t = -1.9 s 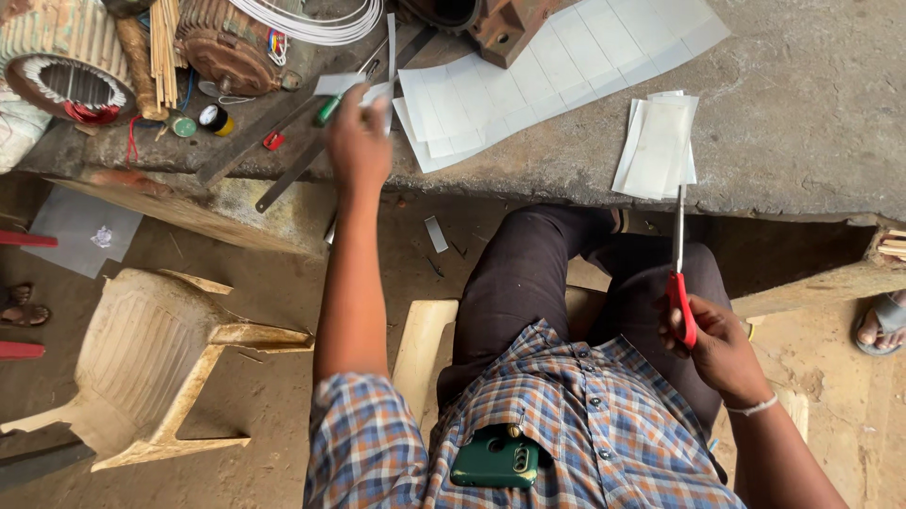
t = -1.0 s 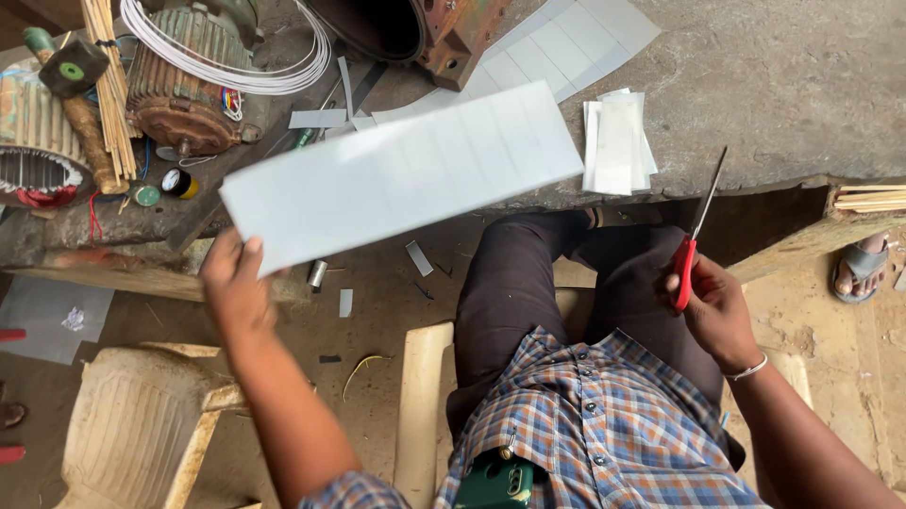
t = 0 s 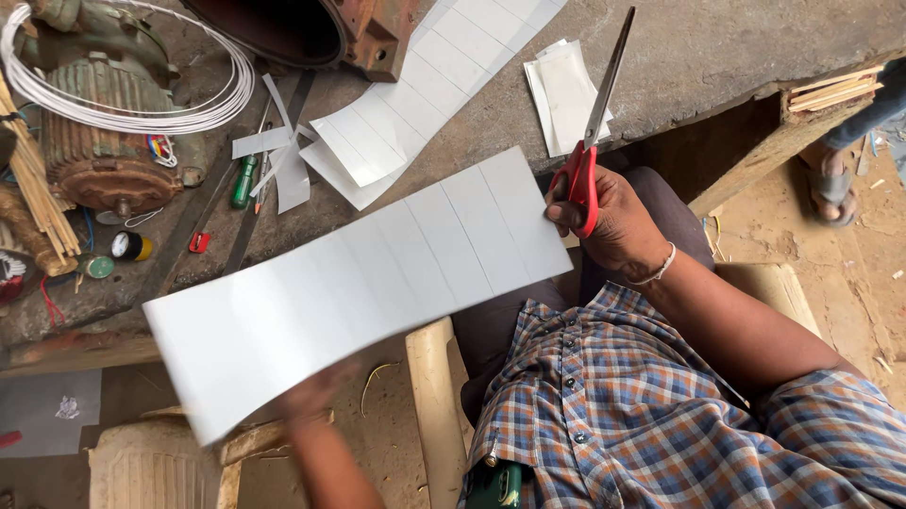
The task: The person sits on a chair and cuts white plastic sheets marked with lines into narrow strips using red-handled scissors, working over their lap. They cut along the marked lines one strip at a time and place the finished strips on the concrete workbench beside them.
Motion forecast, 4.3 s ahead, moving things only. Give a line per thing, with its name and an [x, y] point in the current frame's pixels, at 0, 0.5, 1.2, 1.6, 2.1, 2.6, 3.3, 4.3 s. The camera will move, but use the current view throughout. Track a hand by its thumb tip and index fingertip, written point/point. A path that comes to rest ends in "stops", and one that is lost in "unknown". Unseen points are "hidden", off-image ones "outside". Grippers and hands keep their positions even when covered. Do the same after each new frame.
red-handled scissors: [587, 148] [578, 133] [614, 177] [600, 219] [602, 219] [601, 219] [600, 220] [594, 221]
long white lined plastic sheet: [365, 280] [421, 215] [416, 165] [426, 175] [426, 174] [424, 176] [421, 185] [416, 202]
left hand: [284, 359]/[325, 336] [498, 257]/[511, 239] [502, 175]/[500, 162] [522, 179]/[521, 163] [524, 183]/[527, 166] [525, 186]/[526, 169] [550, 194]/[544, 177] [546, 187]/[549, 175]
right hand: [549, 214]/[556, 196] [556, 205]/[559, 181] [613, 216]/[595, 205] [606, 259]/[590, 252] [607, 259]/[590, 253] [607, 260]/[589, 254] [608, 261]/[590, 256] [601, 261]/[585, 257]

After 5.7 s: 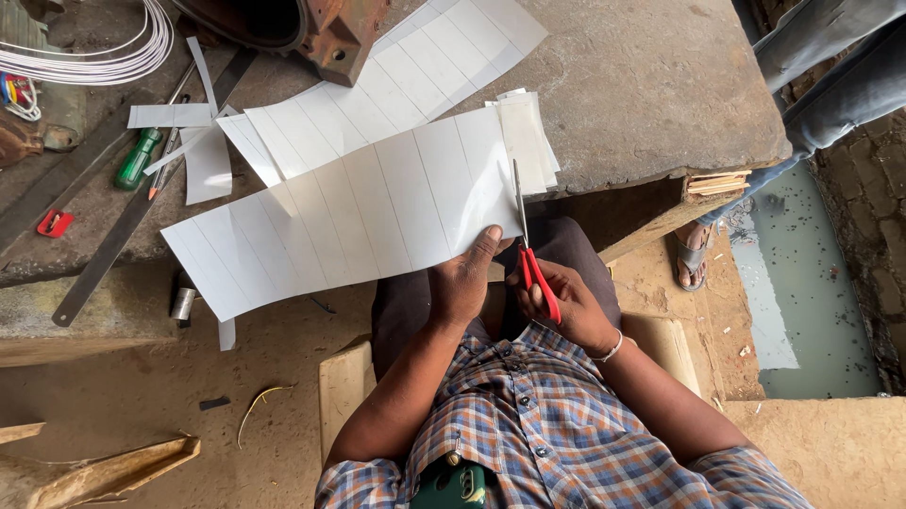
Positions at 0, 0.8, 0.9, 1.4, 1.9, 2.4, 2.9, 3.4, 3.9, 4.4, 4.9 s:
red-handled scissors: [527, 250] [527, 252] [527, 252] [533, 248] [544, 243] [543, 243] [552, 236] [555, 234] [551, 237] [561, 262] [533, 244]
long white lined plastic sheet: [351, 215] [353, 217] [353, 215] [369, 216] [376, 220] [375, 220] [380, 228] [383, 232] [384, 233] [354, 168] [381, 167]
left hand: [494, 232]/[495, 219] [494, 234]/[493, 216] [493, 234]/[492, 216] [469, 235]/[462, 218] [475, 245]/[463, 223] [475, 247]/[457, 222] [486, 259]/[476, 239] [489, 265]/[484, 250] [482, 264]/[476, 248] [472, 181]/[461, 165] [506, 185]/[493, 173]
right hand: [528, 289]/[510, 281] [528, 291]/[513, 289] [529, 291]/[513, 290] [534, 287]/[514, 285] [549, 283]/[521, 282] [544, 283]/[521, 283] [553, 278]/[538, 282] [551, 277]/[548, 284] [548, 270]/[529, 275] [561, 298]/[546, 285] [537, 284]/[516, 274]

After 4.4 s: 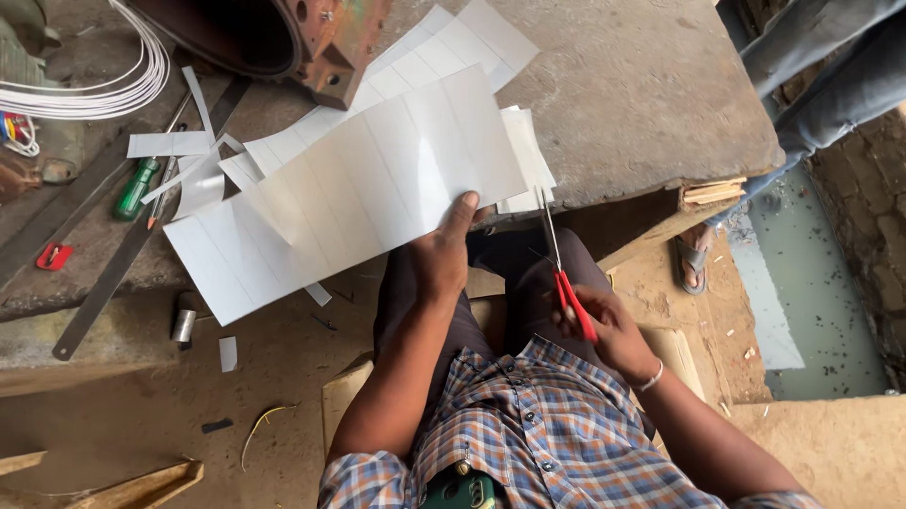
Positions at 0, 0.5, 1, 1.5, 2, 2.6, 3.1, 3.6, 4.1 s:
red-handled scissors: [561, 274] [532, 258] [534, 254] [536, 254] [535, 246] [537, 233] [527, 211] [518, 206] [508, 191]
long white lined plastic sheet: [351, 189] [378, 187] [384, 184] [386, 183] [396, 193] [393, 192] [390, 194] [389, 186] [366, 188]
left hand: [469, 198]/[457, 183] [502, 201]/[490, 189] [506, 200]/[496, 194] [507, 198]/[496, 191] [482, 210]/[473, 198] [488, 213]/[485, 206] [482, 212]/[476, 201] [474, 209]/[465, 195] [468, 207]/[453, 189]
right hand: [563, 311]/[547, 298] [538, 298]/[516, 288] [539, 293]/[519, 286] [541, 292]/[525, 289] [543, 284]/[523, 283] [545, 271]/[525, 271] [537, 246]/[514, 251] [527, 243]/[508, 247] [515, 219]/[509, 238]

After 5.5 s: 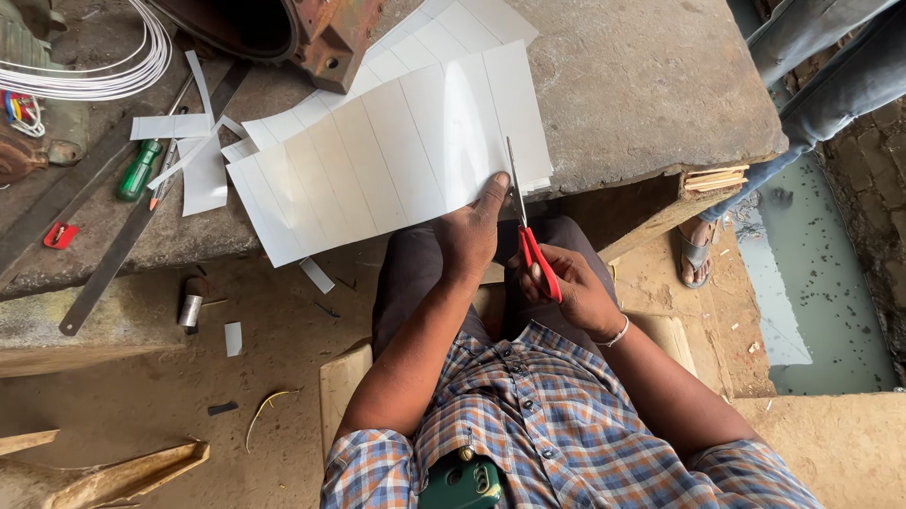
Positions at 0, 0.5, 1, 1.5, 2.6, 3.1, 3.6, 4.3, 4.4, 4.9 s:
red-handled scissors: [525, 230] [525, 230] [531, 227] [530, 218] [534, 200] [527, 173] [521, 171] [532, 219] stops
long white lined plastic sheet: [394, 156] [393, 155] [402, 154] [363, 184] [365, 189] [349, 182] [336, 177] [369, 160] stops
left hand: [502, 178]/[499, 177] [501, 178]/[498, 175] [472, 183]/[465, 172] [475, 199]/[470, 189] [482, 205]/[483, 198] [480, 195]/[478, 188] [469, 183]/[467, 175] [507, 167]/[507, 166] stops
right hand: [529, 271]/[511, 266] [532, 271]/[516, 268] [538, 262]/[521, 265] [540, 256]/[519, 259] [540, 234]/[522, 238] [536, 201]/[531, 223] [533, 199]/[520, 217] [536, 259]/[519, 254] stops

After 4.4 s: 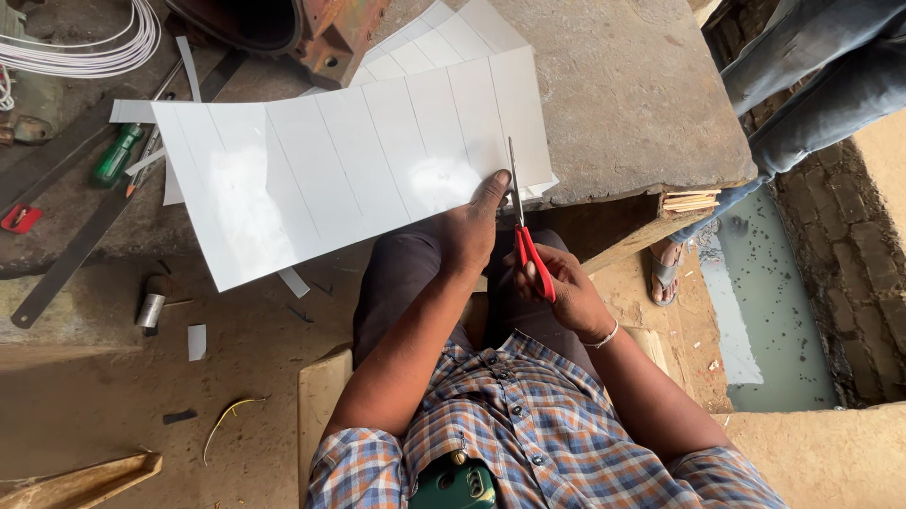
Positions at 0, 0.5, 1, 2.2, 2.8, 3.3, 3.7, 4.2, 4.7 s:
red-handled scissors: [521, 229] [523, 228] [526, 229] [506, 205] [500, 189] [488, 184] [501, 252] [504, 233] [509, 234]
long white lined plastic sheet: [362, 161] [363, 161] [367, 150] [364, 185] [350, 173] [340, 164] [344, 140] [378, 147] [377, 150]
left hand: [500, 178]/[500, 178] [504, 179]/[502, 179] [498, 177]/[496, 180] [457, 207]/[455, 201] [453, 200]/[433, 179] [441, 189]/[428, 176] [455, 163]/[444, 152] [485, 179]/[474, 169] [485, 182]/[483, 185]
right hand: [524, 268]/[507, 262] [528, 266]/[510, 264] [530, 266]/[515, 266] [509, 238]/[492, 242] [499, 221]/[498, 240] [491, 215]/[484, 227] [503, 284]/[488, 280] [507, 269]/[489, 268] [510, 268]/[494, 272]

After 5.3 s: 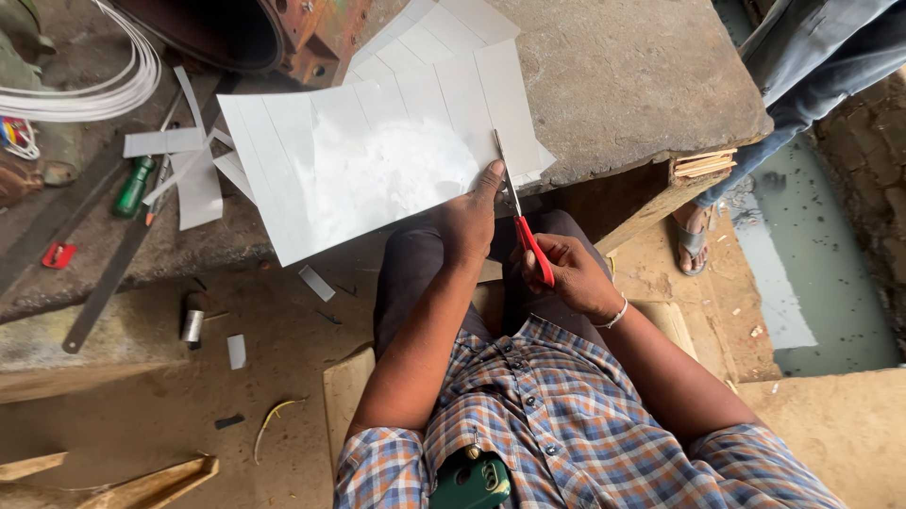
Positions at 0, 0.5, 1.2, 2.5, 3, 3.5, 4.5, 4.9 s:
red-handled scissors: [520, 219] [539, 203] [542, 199] [523, 153] [574, 220] [541, 239] [542, 215] [543, 214]
long white lined plastic sheet: [385, 150] [420, 159] [423, 153] [419, 150] [366, 137] [411, 129] [435, 138] [434, 137]
left hand: [497, 166]/[496, 171] [484, 186]/[485, 187] [486, 184]/[486, 184] [481, 179]/[478, 177] [459, 148]/[454, 145] [498, 157]/[497, 154] [517, 166]/[520, 165] [517, 165]/[518, 168]
right hand: [525, 256]/[521, 263] [547, 238]/[525, 239] [549, 234]/[534, 241] [531, 179]/[529, 201] [573, 262]/[564, 242] [554, 287]/[534, 263] [549, 254]/[532, 249] [550, 253]/[532, 250]

